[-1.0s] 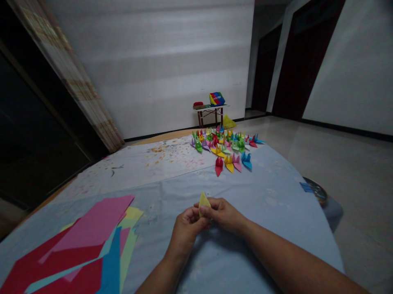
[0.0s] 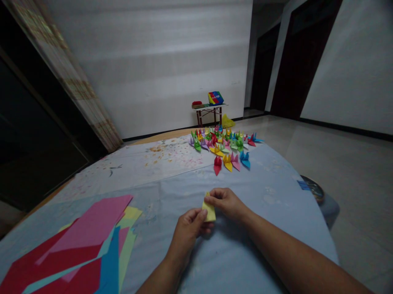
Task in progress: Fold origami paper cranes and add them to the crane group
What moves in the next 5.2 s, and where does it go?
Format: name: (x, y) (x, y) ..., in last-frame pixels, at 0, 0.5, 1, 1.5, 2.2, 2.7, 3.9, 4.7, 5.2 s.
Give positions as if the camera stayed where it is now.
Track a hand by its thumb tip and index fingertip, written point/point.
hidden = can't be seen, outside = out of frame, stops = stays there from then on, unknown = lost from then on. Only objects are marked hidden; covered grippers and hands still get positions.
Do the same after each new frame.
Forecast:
pale yellow folded origami paper: (209, 211) (205, 212) (198, 209) (198, 198) (197, 196) (197, 199) (195, 197) (198, 198) (200, 199)
left hand: (209, 210)/(211, 214) (202, 208)/(205, 212) (197, 205)/(199, 203) (197, 205)/(198, 201) (199, 206)/(201, 199) (201, 207)/(200, 200) (201, 207)/(196, 195) (203, 208)/(195, 200) (204, 210)/(200, 205)
right hand: (204, 199)/(208, 203) (202, 202)/(203, 205) (201, 209)/(204, 211) (204, 198)/(205, 196) (203, 200)/(204, 200) (203, 201)/(202, 202) (202, 204)/(200, 203) (202, 201)/(204, 203) (206, 200)/(203, 202)

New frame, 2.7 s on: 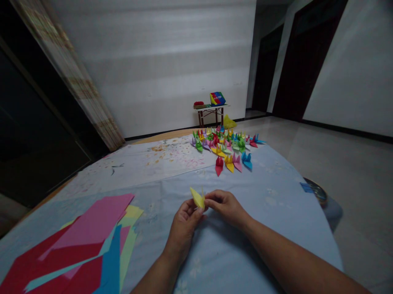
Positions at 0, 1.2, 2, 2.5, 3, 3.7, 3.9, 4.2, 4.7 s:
pale yellow folded origami paper: (198, 199) (197, 198) (200, 199) (202, 200) (202, 199) (200, 201) (201, 204) (202, 206) (205, 211)
left hand: (203, 208)/(201, 200) (203, 208)/(198, 196) (204, 209)/(197, 201) (206, 211)/(202, 205) (203, 209)/(197, 202) (200, 206)/(199, 204) (200, 206)/(199, 206) (203, 210)/(201, 208) (205, 220)/(208, 222)
right hand: (204, 201)/(203, 202) (204, 205)/(202, 203) (204, 202)/(205, 203) (208, 201)/(205, 203) (207, 200)/(207, 203) (204, 204)/(206, 207) (204, 206)/(205, 207) (205, 209)/(204, 202) (208, 216)/(207, 204)

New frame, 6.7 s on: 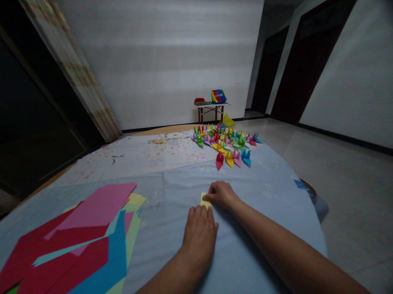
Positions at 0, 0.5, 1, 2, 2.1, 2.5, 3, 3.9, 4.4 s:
left hand: (215, 223)/(212, 208) (207, 210)/(211, 200) (204, 207)/(203, 204) (204, 210)/(205, 205) (204, 210)/(205, 205) (202, 209)/(204, 206) (202, 208)/(206, 207) (206, 208)/(207, 206) (201, 212)/(204, 207)
right hand: (204, 197)/(210, 196) (208, 197)/(213, 200) (207, 200)/(210, 200) (211, 208)/(211, 204) (211, 209)/(211, 205) (209, 209)/(209, 204) (208, 205)/(208, 204) (210, 206)/(210, 204) (207, 208)/(210, 207)

